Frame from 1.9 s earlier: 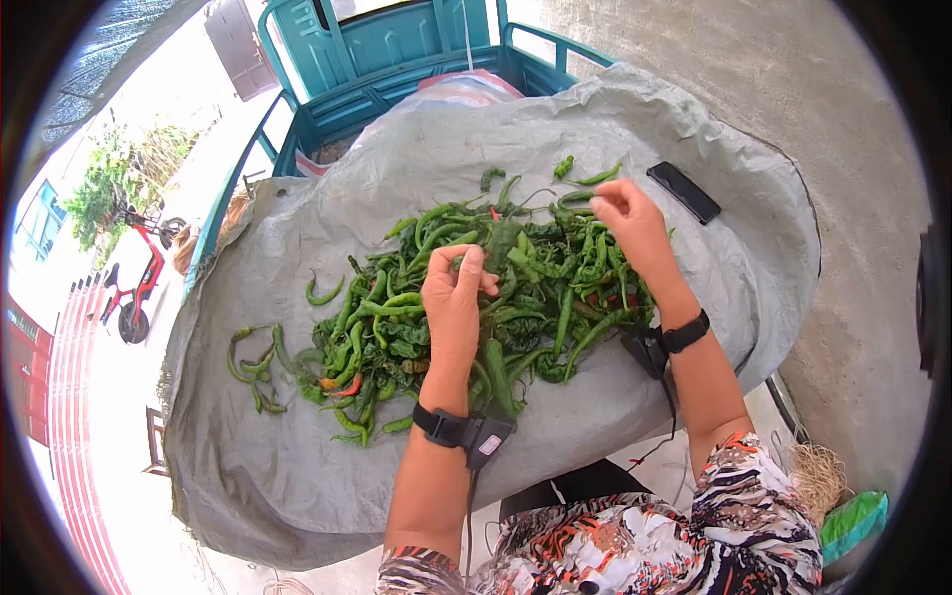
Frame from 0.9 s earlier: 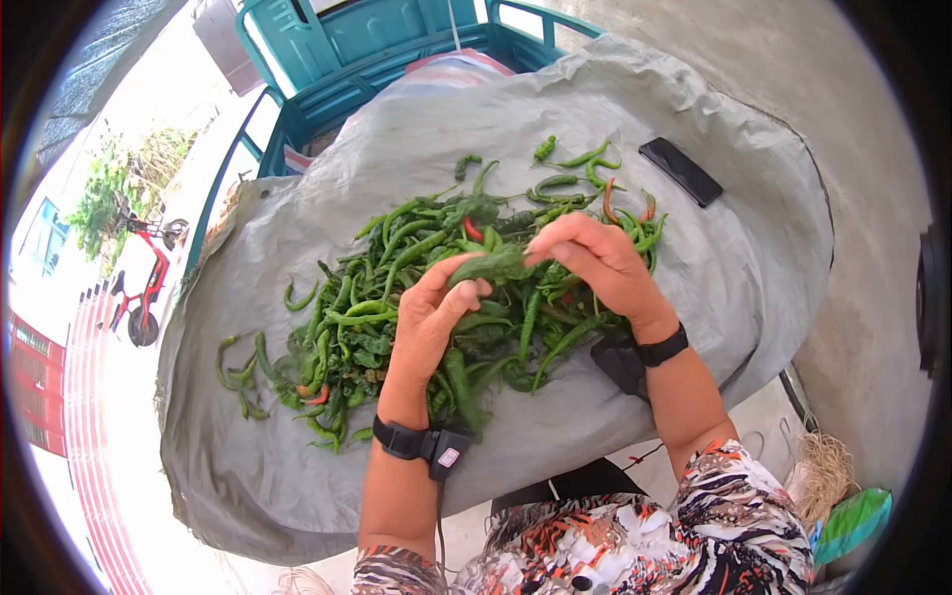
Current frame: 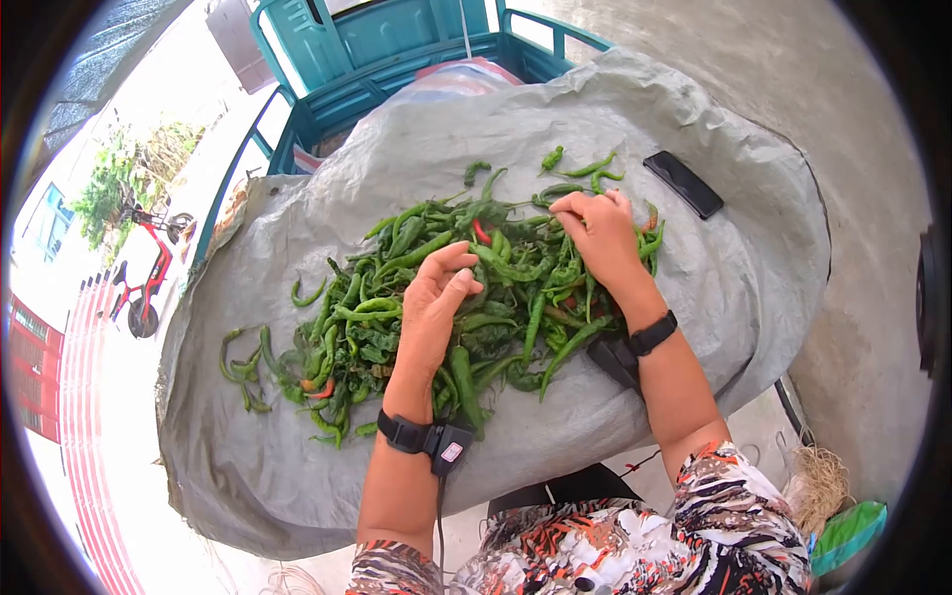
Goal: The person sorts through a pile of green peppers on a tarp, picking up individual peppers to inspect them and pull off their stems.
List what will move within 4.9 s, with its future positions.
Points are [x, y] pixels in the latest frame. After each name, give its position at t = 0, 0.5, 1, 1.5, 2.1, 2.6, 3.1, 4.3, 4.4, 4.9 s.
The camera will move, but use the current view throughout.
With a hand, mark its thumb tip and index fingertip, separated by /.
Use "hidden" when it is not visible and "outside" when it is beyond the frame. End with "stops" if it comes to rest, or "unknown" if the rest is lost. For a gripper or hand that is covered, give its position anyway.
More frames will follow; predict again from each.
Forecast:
long green pepper: [506, 268] [521, 261] [455, 220] [437, 228] hidden hidden hidden hidden hidden hidden
dark green pepper: hidden hidden hidden [486, 229] [475, 250] [466, 231] hidden hidden hidden hidden
bent green pepper: hidden hidden hidden hidden hidden [497, 267] [553, 227] hidden hidden hidden
left hand: [466, 272]/[467, 245] [492, 287]/[481, 242] [448, 260]/[466, 238] [438, 260]/[437, 232] [453, 262]/[465, 244] [449, 262]/[443, 224] [476, 278]/[476, 249] stops
right hand: [563, 218]/[560, 213] [579, 220]/[571, 208] [563, 217]/[553, 201] [524, 240]/[513, 234] [518, 223]/[506, 227] [526, 284]/[526, 266] [580, 205]/[569, 194] [542, 267]/[548, 247] [544, 265]/[551, 246] [621, 189]/[631, 176]

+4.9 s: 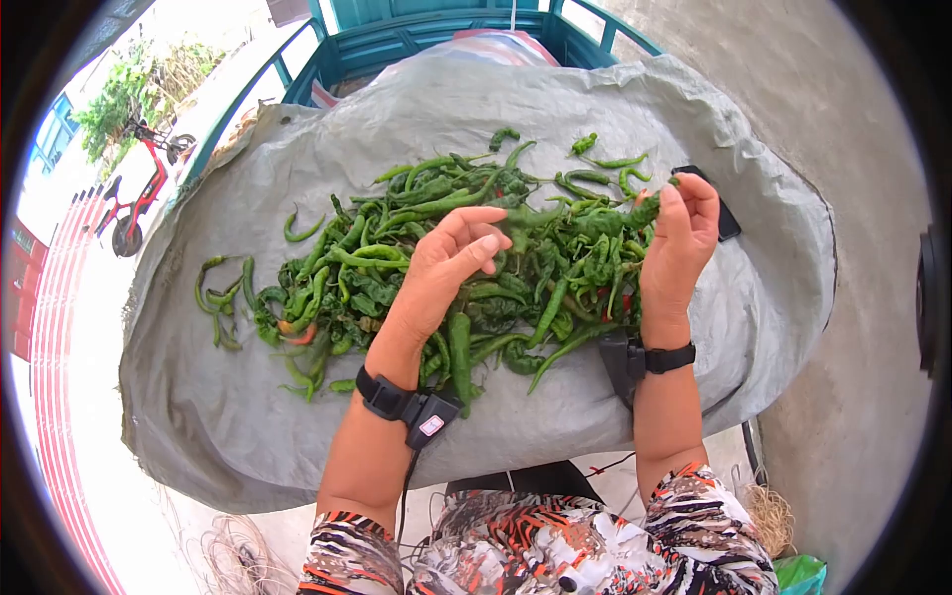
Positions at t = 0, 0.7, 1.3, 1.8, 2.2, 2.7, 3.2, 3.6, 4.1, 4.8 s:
wrinkled green pepper: [625, 220] [544, 235] [523, 222] hidden hidden hidden hidden hidden hidden hidden
bumpy bright green pepper: hidden hidden [589, 221] [615, 179] [537, 231] [516, 196] hidden hidden hidden hidden
long slender green pepper: [552, 308] [552, 308] [552, 308] [552, 308] [552, 308] [523, 296] [503, 298] [552, 225] [495, 241] hidden
left hand: [495, 239]/[502, 216] [477, 224]/[490, 227] [484, 228]/[485, 195] [491, 236]/[501, 210] [503, 248]/[511, 249] [471, 221]/[483, 228] [460, 215]/[469, 189] [478, 226]/[490, 200] [448, 209]/[467, 181] [460, 219]/[481, 196]
right hand: [667, 189]/[680, 179] [608, 207]/[612, 187] [582, 231]/[598, 211] [613, 197]/[629, 175] [551, 243]/[555, 216] [554, 238]/[553, 222] [525, 297]/[521, 282] [651, 199]/[649, 186] [595, 206]/[584, 205] [606, 202]/[608, 185]

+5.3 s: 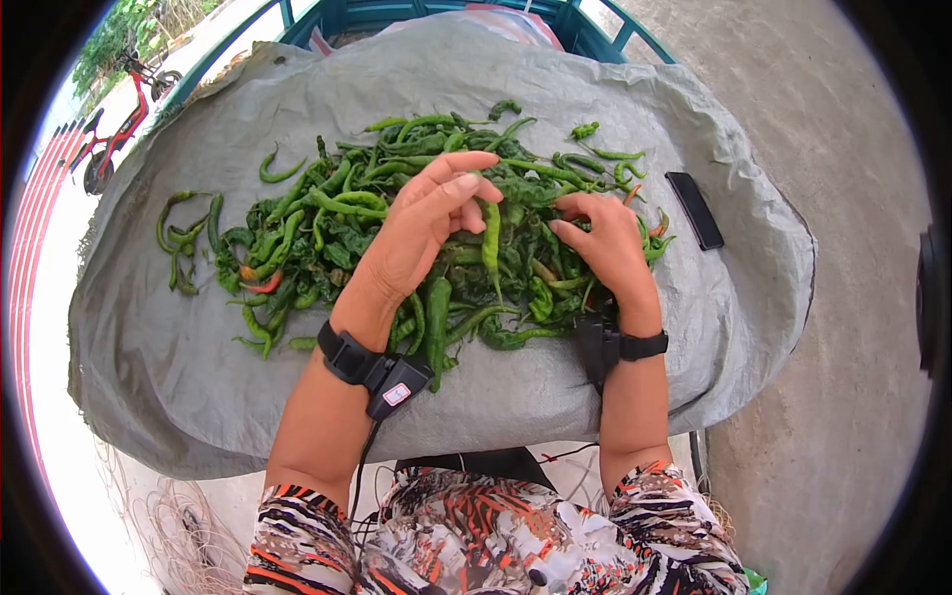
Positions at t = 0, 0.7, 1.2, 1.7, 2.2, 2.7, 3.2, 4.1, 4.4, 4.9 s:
pointed light green pepper: [491, 241] [490, 243] [498, 261] [495, 248] [492, 252] [496, 257] stops
small green pepper: hidden [626, 170] [526, 219] hidden hidden hidden hidden hidden hidden hidden
smooth dark green pepper: hidden hidden hidden hidden [577, 184] [491, 150] hidden hidden hidden hidden
tapered green pepper: hidden hidden hidden hidden hidden hidden hidden [509, 217] [579, 167] hidden
left hand: [470, 176]/[492, 161] [470, 178]/[492, 163] [504, 212]/[525, 207] [478, 181]/[495, 160] [494, 197]/[509, 173] [496, 192]/[476, 139] [501, 208]/[511, 178] [494, 192]/[512, 196] [492, 196]/[504, 182] [500, 205]/[511, 182]
right hand: [561, 226]/[564, 212] [639, 185]/[636, 167] [557, 217]/[554, 204] [559, 211]/[564, 192] [621, 173]/[608, 168] [592, 253]/[588, 227] [621, 216]/[616, 205] [534, 261]/[533, 274] [618, 203]/[619, 196] [638, 233]/[639, 211]

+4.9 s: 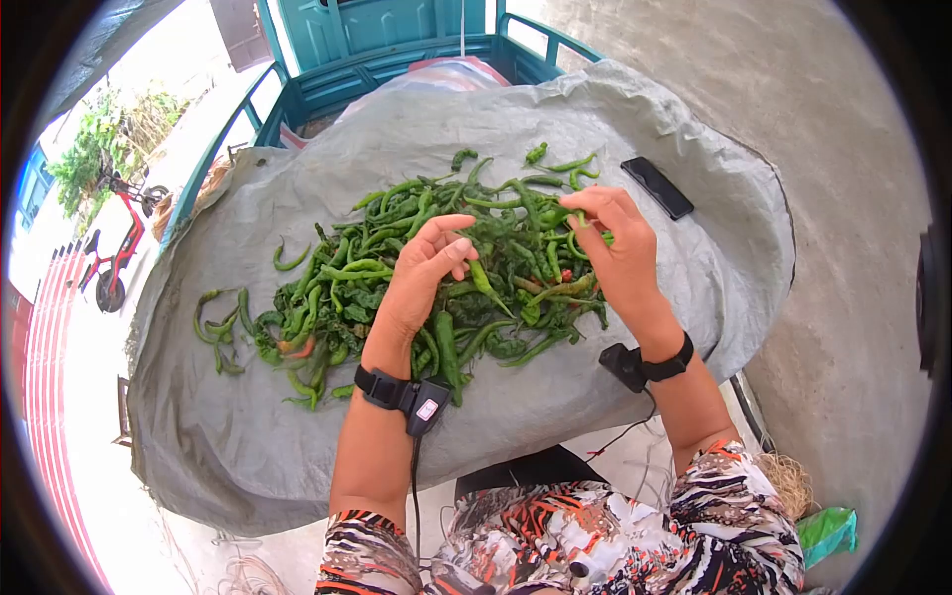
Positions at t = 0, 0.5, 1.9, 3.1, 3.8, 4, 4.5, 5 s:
slim light green pepper: [585, 223] [488, 259] [485, 259] [492, 275] [487, 275] [486, 272] [501, 265] [498, 263]
long curved green pepper: hidden hidden [536, 223] [530, 224] [486, 219] [495, 163] hidden hidden
left hand: [465, 239]/[471, 219] [477, 256]/[486, 238] [457, 228]/[470, 242] [479, 254]/[478, 244] [460, 237]/[463, 211] [462, 240]/[457, 203] [478, 255]/[481, 225] [471, 247]/[479, 231]
right hand: [576, 224]/[567, 206] [489, 264]/[477, 242] [554, 236]/[551, 212] [567, 220]/[560, 198] [506, 268]/[504, 241] [534, 192]/[538, 166] [532, 263]/[536, 246] [588, 232]/[587, 219]

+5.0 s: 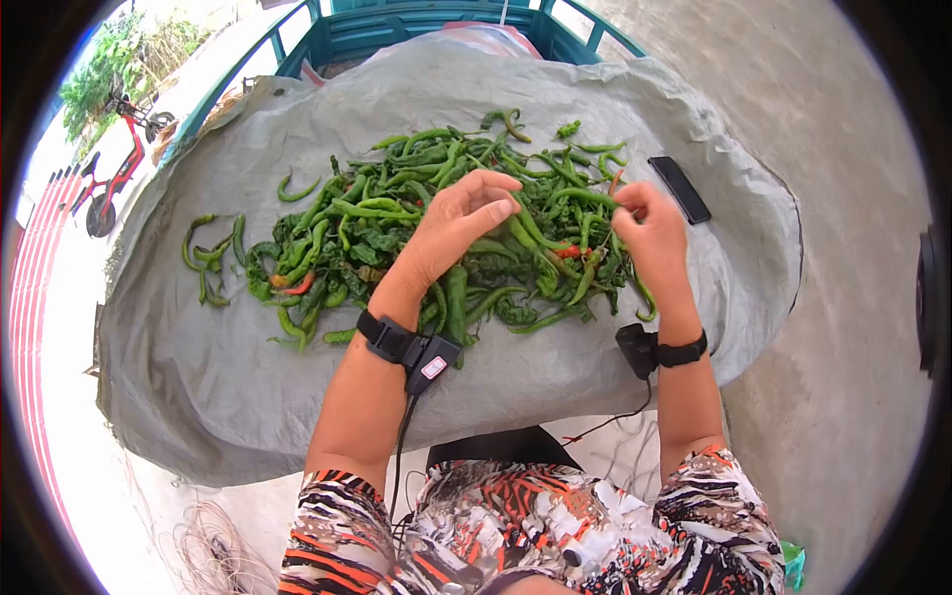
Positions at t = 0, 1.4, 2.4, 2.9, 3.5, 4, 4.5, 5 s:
arched olive green pepper: hidden hidden hidden hidden [570, 148] [514, 190] [484, 143] [505, 146]
left hand: [507, 202]/[516, 188] [497, 191]/[502, 160] [506, 203]/[506, 186] [504, 196]/[507, 172] [505, 197]/[507, 173] [471, 170]/[482, 170] [394, 149]/[409, 134] [414, 151]/[428, 138]
right hand: [620, 214]/[621, 201] [535, 233]/[541, 211] [578, 232]/[574, 204] [617, 217]/[633, 199] [573, 172]/[568, 146] [510, 204]/[502, 163] [516, 211]/[521, 175] [538, 203]/[549, 150]

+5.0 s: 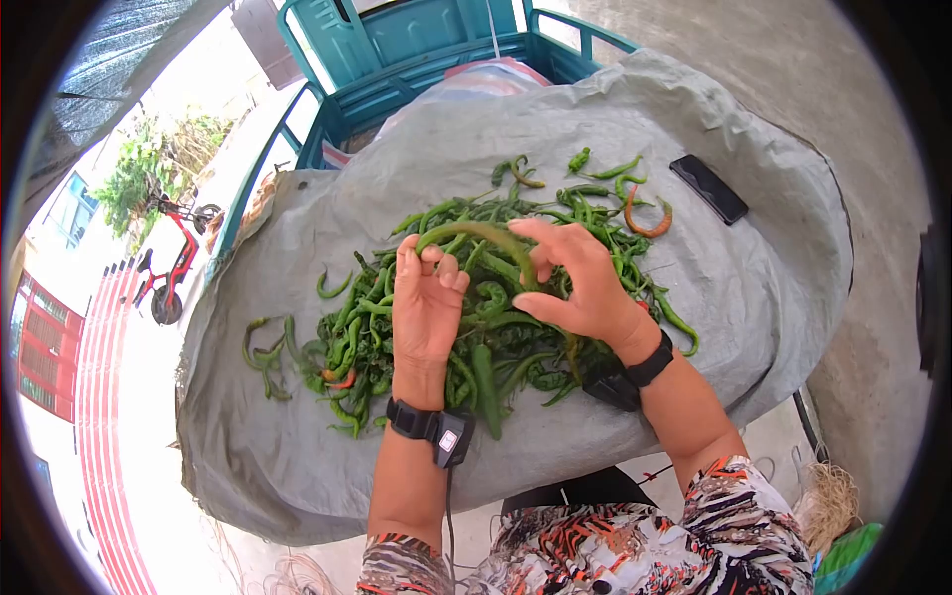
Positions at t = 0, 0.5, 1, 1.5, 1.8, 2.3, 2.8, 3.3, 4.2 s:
wavy green pepper: hidden hidden [446, 267] [501, 246] [541, 186] hidden hidden hidden hidden
stubby wrinkled green pepper: hidden hidden hidden hidden hidden [492, 277] [521, 192] hidden hidden
left hand: [403, 254]/[413, 237] [470, 271]/[454, 250] [433, 263]/[420, 252] [476, 267]/[462, 249] [501, 285]/[492, 261] [460, 264]/[460, 250] [507, 288]/[493, 259] [521, 314]/[527, 284] [458, 260]/[466, 238]
right hand: [525, 283]/[516, 230] [559, 215]/[578, 174] [517, 278]/[518, 246] [542, 239]/[541, 230] [588, 200]/[587, 187] [512, 296]/[512, 271] [559, 219]/[557, 208] [564, 224]/[559, 204] [521, 274]/[521, 261]

